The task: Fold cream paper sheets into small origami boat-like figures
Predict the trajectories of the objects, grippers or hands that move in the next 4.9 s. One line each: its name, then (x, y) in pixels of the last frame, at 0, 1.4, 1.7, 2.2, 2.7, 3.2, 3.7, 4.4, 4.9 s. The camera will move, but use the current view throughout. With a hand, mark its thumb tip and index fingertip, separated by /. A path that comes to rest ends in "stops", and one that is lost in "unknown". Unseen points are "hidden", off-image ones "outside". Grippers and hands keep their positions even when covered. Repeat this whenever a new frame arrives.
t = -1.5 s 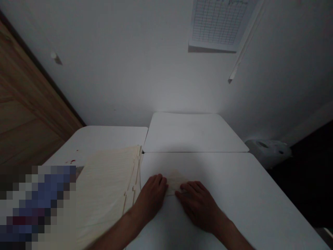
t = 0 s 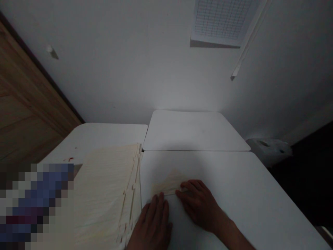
left hand: (163, 221)/(168, 204) (171, 200)/(181, 193) (172, 202)/(182, 194) (170, 202)/(181, 195) (169, 201)/(181, 196) (163, 192)/(171, 192) (159, 187)/(162, 184) (151, 205)/(170, 195) (147, 213)/(166, 198)
right hand: (185, 202)/(176, 194) (192, 204)/(183, 192) (192, 202)/(184, 191) (199, 197)/(192, 186) (203, 191)/(197, 182) (185, 188)/(182, 187) (179, 189)/(172, 185) (175, 189)/(172, 186) (175, 190)/(171, 185)

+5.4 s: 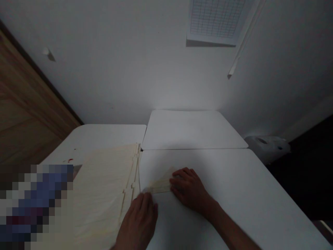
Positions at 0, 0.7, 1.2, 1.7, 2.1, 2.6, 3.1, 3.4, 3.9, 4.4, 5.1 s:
small folded cream paper: (166, 183) (168, 180) (172, 181) (169, 179) (168, 179) (172, 177) (172, 180) (177, 181) (175, 181) (177, 184) (178, 189)
left hand: (148, 212)/(153, 206) (153, 212)/(166, 192) (153, 212)/(164, 192) (159, 211)/(156, 189) (159, 211)/(158, 189) (176, 211)/(177, 186) (164, 202)/(162, 189) (160, 190)/(163, 185) (160, 189)/(163, 182) (157, 188)/(163, 187) (159, 191)/(164, 186)
right hand: (173, 188)/(170, 183) (175, 192)/(168, 187) (188, 198)/(181, 189) (203, 196)/(197, 186) (190, 203)/(182, 189) (190, 203)/(183, 188) (192, 200)/(185, 188) (195, 192)/(189, 189) (188, 181)/(184, 170) (191, 179)/(189, 180) (193, 195)/(191, 194)

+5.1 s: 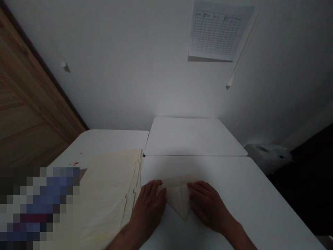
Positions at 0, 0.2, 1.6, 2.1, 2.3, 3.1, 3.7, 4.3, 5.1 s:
small folded cream paper: (178, 195) (179, 195) (174, 189) (177, 185) stops
left hand: (160, 197)/(165, 191) (163, 203)/(171, 198) (164, 197)/(166, 204) (164, 195)/(166, 199) (163, 195)/(166, 195) (148, 212)/(162, 202) (150, 211)/(162, 198) stops
right hand: (194, 202)/(191, 201) (189, 198)/(188, 197) (183, 208)/(176, 202) (181, 213)/(172, 208) (181, 215)/(169, 207) (180, 216)/(165, 203) (179, 216)/(166, 204) (180, 218)/(163, 201) (180, 216)/(168, 206)

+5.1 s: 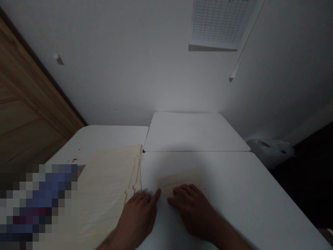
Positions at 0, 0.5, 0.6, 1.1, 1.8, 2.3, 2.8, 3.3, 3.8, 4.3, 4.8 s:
small folded cream paper: (180, 181) (182, 191) (182, 190) (181, 182) (179, 178) (177, 176) (176, 174) (173, 173) (173, 174) (178, 174) (175, 177)
left hand: (151, 205)/(161, 192) (151, 202)/(162, 191) (156, 206)/(167, 197) (191, 204)/(194, 201) (196, 195)/(196, 195) (191, 192)/(192, 196) (193, 189)/(193, 193) (190, 186)/(191, 190) (189, 186)/(191, 190) (181, 188)/(185, 189) (185, 197)/(192, 192)
right hand: (180, 211)/(168, 202) (204, 192)/(194, 185) (209, 185)/(202, 176) (204, 179)/(200, 170) (201, 179)/(203, 167) (200, 180)/(201, 168) (205, 188)/(201, 188) (204, 193)/(198, 190) (204, 196)/(196, 190) stops

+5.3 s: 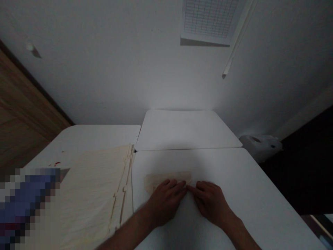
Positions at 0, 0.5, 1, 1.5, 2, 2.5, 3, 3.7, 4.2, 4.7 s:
small folded cream paper: (168, 177) (168, 177) (168, 177) (168, 177) (168, 178) (168, 192) (171, 196) stops
left hand: (179, 198)/(189, 191) (179, 198)/(188, 192) (179, 198)/(187, 191) (180, 198)/(186, 192) (179, 198)/(185, 192) (147, 184)/(153, 168) (151, 187)/(154, 191) (149, 199)/(158, 198) (154, 197)/(168, 188) (152, 199)/(165, 187)
right hand: (197, 195)/(187, 188) (196, 189)/(190, 183) (195, 195)/(188, 190) (194, 195)/(187, 190) (194, 183)/(192, 171) (187, 183)/(186, 174) (190, 183)/(189, 184) (195, 191)/(187, 186) (186, 184)/(179, 181) (193, 190)/(178, 183)

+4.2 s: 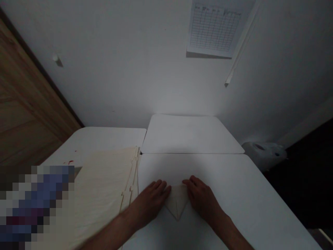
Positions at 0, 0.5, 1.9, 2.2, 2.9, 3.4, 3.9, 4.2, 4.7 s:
small folded cream paper: (177, 198) (176, 199) (176, 198) (176, 198) (177, 182) (178, 189) (175, 190) (177, 189) (168, 192)
left hand: (158, 198)/(172, 190) (156, 200)/(168, 189) (159, 194)/(162, 189) (160, 194)/(161, 193) (157, 191)/(164, 193) (152, 210)/(165, 202) (156, 218)/(166, 202) (158, 216)/(165, 201) (158, 201)/(163, 203)
right hand: (190, 187)/(183, 184) (196, 194)/(182, 186) (191, 190)/(191, 186) (191, 191)/(188, 181) (202, 185)/(194, 185) (203, 203)/(194, 193) (194, 210)/(186, 193) (200, 205)/(193, 192) (175, 195)/(172, 197)

